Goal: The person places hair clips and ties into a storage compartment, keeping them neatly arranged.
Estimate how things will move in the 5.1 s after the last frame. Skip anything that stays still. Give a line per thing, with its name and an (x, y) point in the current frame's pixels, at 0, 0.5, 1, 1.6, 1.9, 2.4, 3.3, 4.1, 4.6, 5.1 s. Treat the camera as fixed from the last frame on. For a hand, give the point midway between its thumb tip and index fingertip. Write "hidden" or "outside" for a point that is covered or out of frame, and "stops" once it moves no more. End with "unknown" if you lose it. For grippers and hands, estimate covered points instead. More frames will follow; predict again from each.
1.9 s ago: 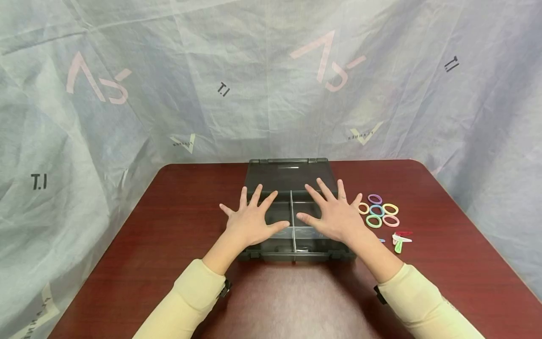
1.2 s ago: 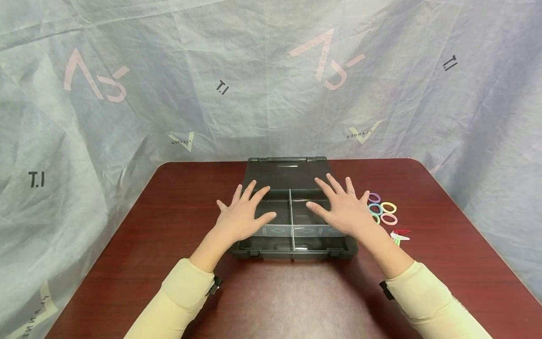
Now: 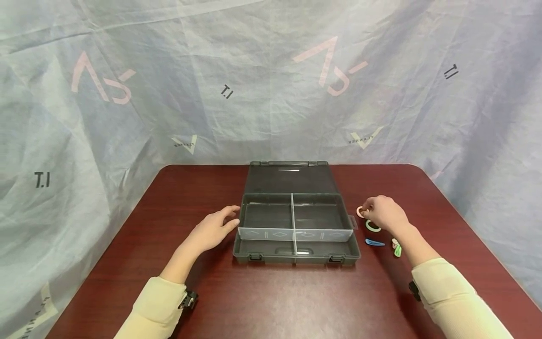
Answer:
peach hair tie: (362, 212) (363, 212) (364, 212) (363, 211) (361, 205) (346, 191) (304, 189) (277, 190) (260, 197) (254, 202)
right hand: (365, 212) (366, 217) (368, 218) (366, 215) (364, 208) (350, 196) (308, 193) (282, 195) (265, 201) (258, 205)

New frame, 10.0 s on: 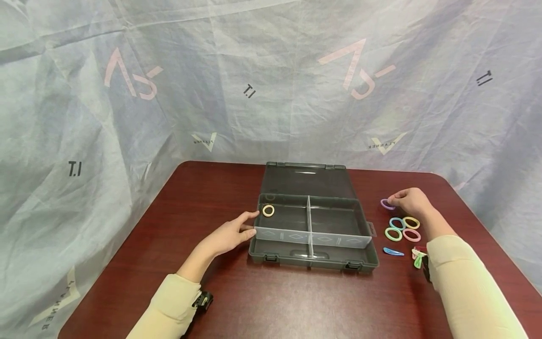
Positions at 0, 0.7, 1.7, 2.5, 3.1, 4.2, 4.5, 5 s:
purple hair tie: (388, 204) (364, 190) (326, 181) (294, 188) (286, 199) (283, 209) stops
right hand: (392, 202) (366, 187) (329, 178) (298, 185) (288, 195) (285, 204) (286, 203) (292, 193)

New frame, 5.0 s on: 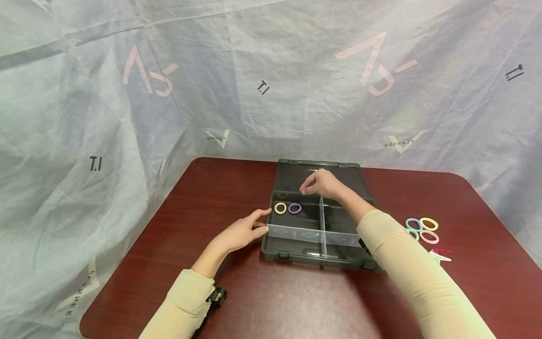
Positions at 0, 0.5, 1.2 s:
right hand: (305, 192) (331, 181) (378, 183)

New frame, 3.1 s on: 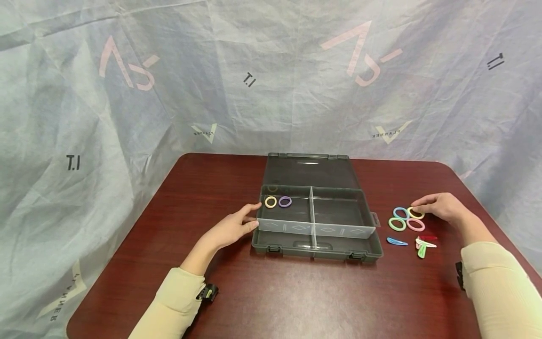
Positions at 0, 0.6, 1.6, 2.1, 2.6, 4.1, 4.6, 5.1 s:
yellow hair tie: (416, 212) (417, 210) (386, 189) (360, 183) (333, 183) (305, 189) (304, 192) (302, 194)
right hand: (415, 210) (417, 208) (386, 186) (360, 180) (334, 180) (306, 186) (305, 189) (303, 191)

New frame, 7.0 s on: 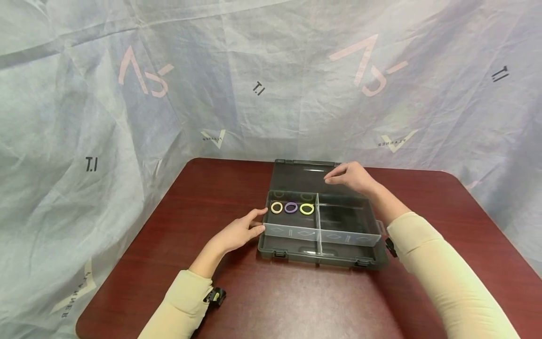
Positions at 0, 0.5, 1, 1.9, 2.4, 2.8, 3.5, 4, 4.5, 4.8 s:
blue hair tie: hidden (407, 222) (407, 222) (407, 222) (408, 221) (406, 214) (386, 197) (370, 191) (346, 188) (333, 189)
right hand: (329, 182) (368, 189) (398, 206) (407, 217) (408, 217) (407, 211) (388, 193) (371, 187) (347, 183) (333, 184)

